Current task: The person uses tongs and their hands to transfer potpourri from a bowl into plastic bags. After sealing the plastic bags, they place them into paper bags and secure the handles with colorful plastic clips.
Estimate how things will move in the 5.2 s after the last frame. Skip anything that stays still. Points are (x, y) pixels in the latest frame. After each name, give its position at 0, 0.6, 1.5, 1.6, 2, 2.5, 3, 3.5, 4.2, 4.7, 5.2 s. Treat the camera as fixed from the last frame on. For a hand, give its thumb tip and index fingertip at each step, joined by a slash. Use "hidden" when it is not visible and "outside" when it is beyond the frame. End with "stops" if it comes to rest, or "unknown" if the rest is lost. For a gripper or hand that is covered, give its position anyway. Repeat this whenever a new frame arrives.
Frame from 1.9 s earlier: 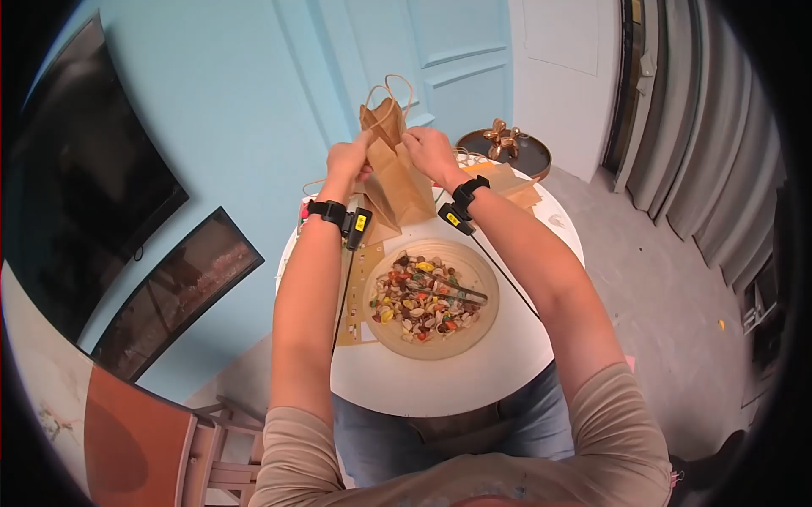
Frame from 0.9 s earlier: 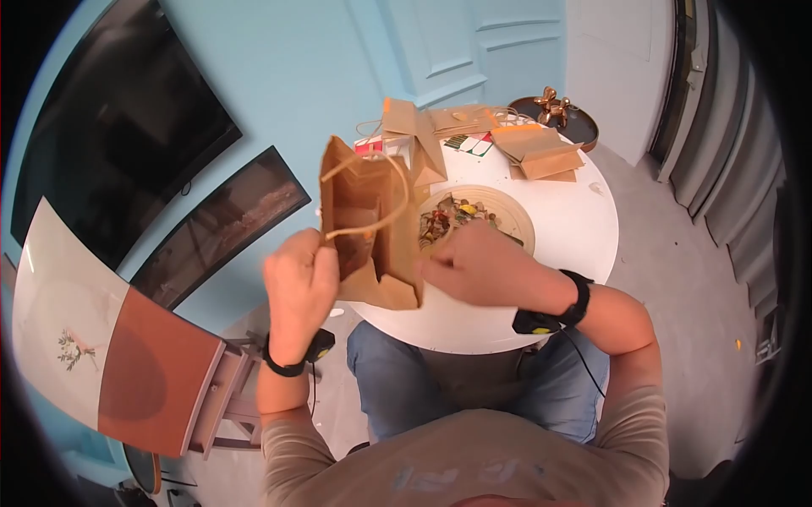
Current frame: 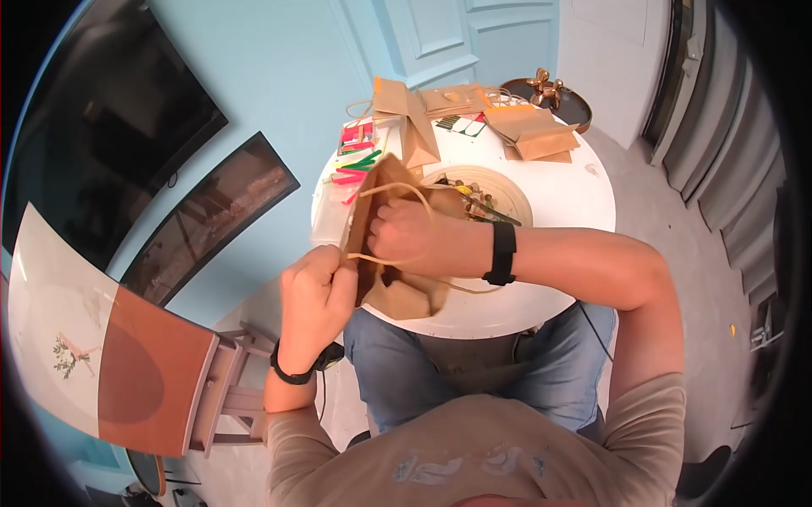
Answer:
brown paper bag with handles: (393, 241) (351, 240) (316, 207) (321, 205) (325, 180) (354, 185) (377, 181) (394, 187) (426, 127) (464, 70) (523, 87)
clear zip bag with orange dots: hidden (448, 124) (477, 283) (469, 285) (453, 286) (478, 269) (487, 276) (495, 292) (543, 232) (553, 161) (559, 190)
left hand: (342, 266)/(335, 277) (299, 232)/(300, 248) (260, 252)/(260, 226) (281, 255)/(274, 224) (343, 255)/(326, 234) (339, 263)/(334, 234) (364, 270)/(345, 235) (354, 252)/(355, 233) (406, 168)/(397, 146) (446, 91)/(443, 78) (502, 93)/(504, 90)
right hand: (390, 250)/(391, 242) outside (412, 229)/(412, 203) (416, 212)/(409, 198) (424, 212)/(417, 213) (449, 202)/(456, 211) (461, 215)/(458, 220) (455, 245)/(438, 214) (521, 161)/(518, 162) (552, 134)/(552, 133) (556, 153)/(554, 147)

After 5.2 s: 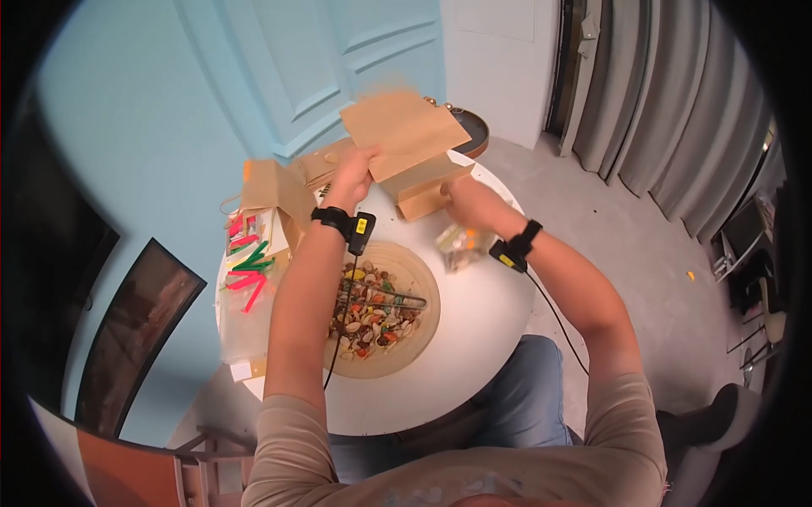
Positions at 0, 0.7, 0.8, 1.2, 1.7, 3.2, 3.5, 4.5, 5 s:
brown paper bag with handles: (401, 133) (441, 180) (441, 181) (442, 190) stops
clear zip bag with orange dots: (463, 245) (502, 251) (500, 250) (490, 252) (426, 360) (348, 398) (351, 404) (401, 283) (446, 230)
flat folded brown paper bags: (426, 188) (448, 218) (448, 218) (448, 218) (448, 218) (448, 218) (448, 218) (448, 218) hidden
left hand: (378, 149)/(380, 142) (415, 196)/(401, 191) (415, 196)/(401, 192) (398, 175)/(379, 172) (381, 336)/(377, 338) (303, 403)/(303, 397) (328, 445)/(341, 430) (343, 284)/(352, 275) (359, 305)/(356, 280)
right hand: (451, 204)/(448, 196) (480, 203)/(492, 189) (481, 200)/(492, 189) (478, 213)/(485, 219) (411, 315)/(428, 324) (359, 367)/(374, 367) (359, 364)/(376, 366) (489, 343)/(413, 272) (527, 235)/(493, 209)

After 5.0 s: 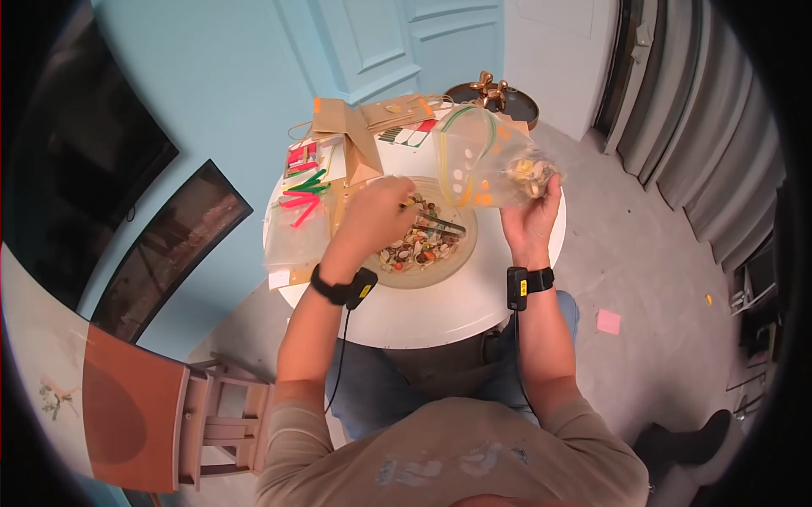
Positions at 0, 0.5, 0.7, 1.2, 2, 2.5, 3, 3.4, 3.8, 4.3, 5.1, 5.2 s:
clear zip bag with orange dots: (492, 161) (499, 155) (494, 154) (415, 190) (381, 166) (386, 176) (457, 161) (493, 159) (441, 159) (422, 162) (471, 176) (464, 177)
metal tongs: (438, 226) (445, 210) (396, 177) (335, 198) (323, 204) (321, 205) (354, 219) (387, 232) (418, 245) stops
left hand: (412, 210)/(413, 189) (431, 216)/(440, 207) (397, 178)/(393, 162) (340, 206)/(328, 195) (329, 213)/(318, 200) (329, 212)/(316, 201) (388, 245)/(397, 229) (415, 252)/(427, 232) (419, 196)/(407, 182) (340, 154)/(353, 152) (399, 231)/(403, 236) (384, 220)/(390, 225)
right hand: (557, 173)/(532, 152) (562, 164)/(537, 148) (557, 158)/(533, 140) (416, 180)/(432, 141) (364, 150)/(391, 109) (378, 146)/(401, 115) (504, 108)/(501, 128) (508, 144)/(497, 147) (484, 156)/(470, 155) (503, 188)/(488, 181) (514, 142)/(499, 133) (517, 145)/(505, 133)

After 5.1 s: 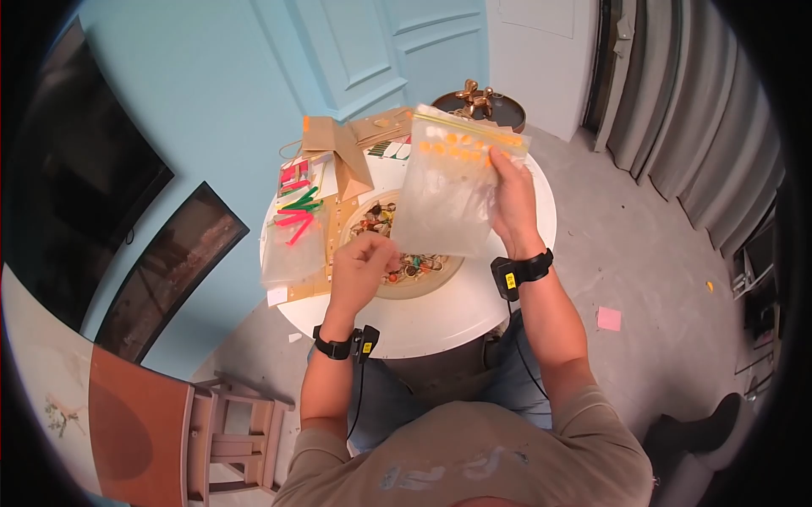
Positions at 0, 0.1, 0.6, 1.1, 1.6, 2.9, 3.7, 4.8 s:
clear zip bag with orange dots: (454, 184) (447, 185) (438, 201) (388, 224) (308, 247) (297, 248) hidden (292, 248)
brown paper bag with orange tape: (337, 152) (337, 152) (337, 152) (337, 152) (337, 152) (337, 152) (350, 148) (332, 121)
left hand: (388, 241)/(392, 247) (373, 232)/(378, 236) (353, 233)/(373, 219) (347, 221)/(358, 216) (258, 212)/(270, 212) (311, 261)/(301, 237) (327, 136)/(320, 128) (292, 77)/(293, 74)
right hand: (493, 148)/(479, 140) (497, 150)/(485, 140) (494, 159)/(477, 154) (425, 230)/(422, 233) (404, 281)/(404, 277) (424, 295)/(424, 288) (466, 273)/(464, 270) (484, 257)/(483, 263)

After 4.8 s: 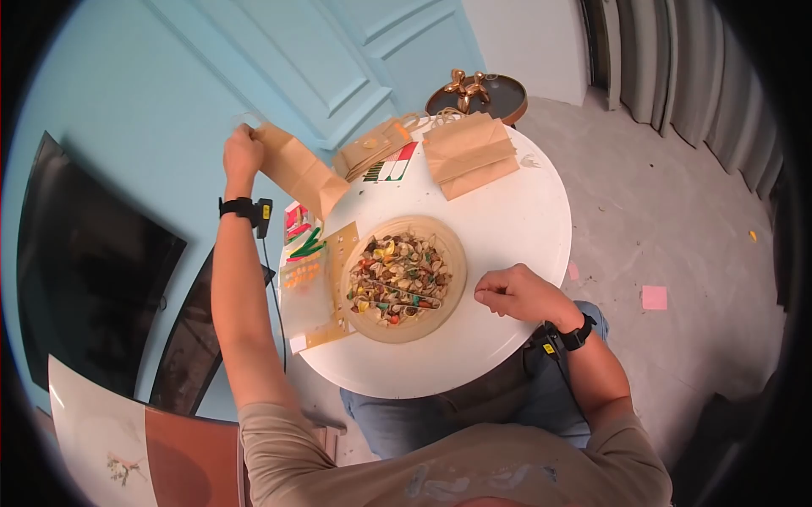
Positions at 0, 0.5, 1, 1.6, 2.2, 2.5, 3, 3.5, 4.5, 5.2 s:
brown paper bag with orange tape: (302, 170) (223, 268) (258, 421) (301, 418) (295, 407) (313, 405) (316, 407) (309, 406) (242, 439) (212, 438)
clear zip bag with orange dots: hidden hidden hidden hidden hidden hidden hidden hidden (279, 324) (427, 425)
left hand: (250, 138)/(252, 133) (175, 171)/(175, 178) (270, 385)/(258, 401) (339, 467)/(322, 467) (318, 465)/(303, 462) (318, 467)/(302, 465) (326, 469)/(307, 464) (319, 465)/(301, 464) (191, 451)/(198, 443) (147, 320)/(159, 305)
right hand: (477, 295)/(481, 300) (462, 315)/(464, 316) (368, 336)/(375, 326) (319, 387)/(306, 390) (352, 434)/(340, 448) (298, 355)/(285, 339) (364, 414)/(369, 406) (341, 406)/(349, 400) (158, 203)/(247, 214) (373, 412)/(349, 374)

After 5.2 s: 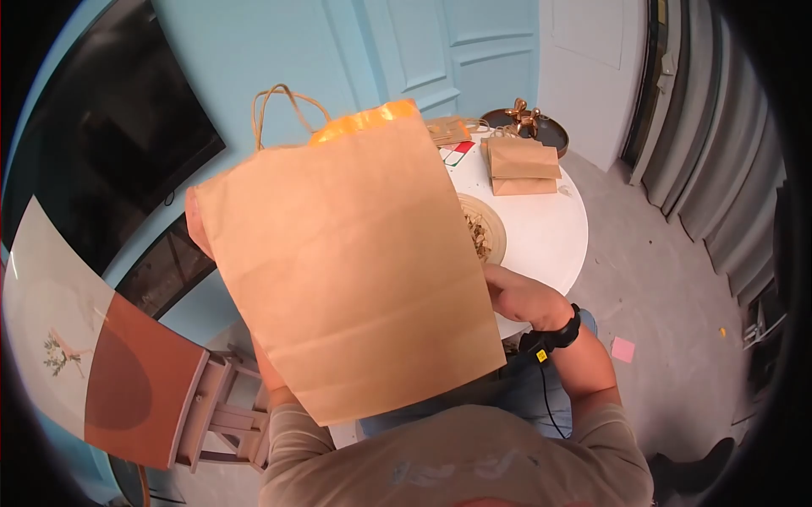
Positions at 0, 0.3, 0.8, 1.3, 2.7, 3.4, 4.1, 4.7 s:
brown paper bag with orange tape: (355, 266) (366, 268) (423, 237) (438, 228) (519, 159) stops
clear zip bag with orange dots: (510, 324) hidden hidden hidden (584, 286) (584, 288) (551, 242) (472, 307)
left hand: (199, 176)/(217, 169) (230, 177)/(249, 164) (364, 286)/(349, 254) (397, 335)/(368, 267) (496, 167)/(492, 167) (489, 166)/(485, 173) (488, 206)/(478, 179) (454, 306)/(446, 308)
right hand: (481, 296)/(434, 278) (467, 287)/(467, 291) (497, 264)/(498, 264) (515, 267)/(514, 261) (594, 282)/(588, 286) (595, 285)/(590, 287) (575, 237)/(570, 222) (459, 277)/(468, 279)

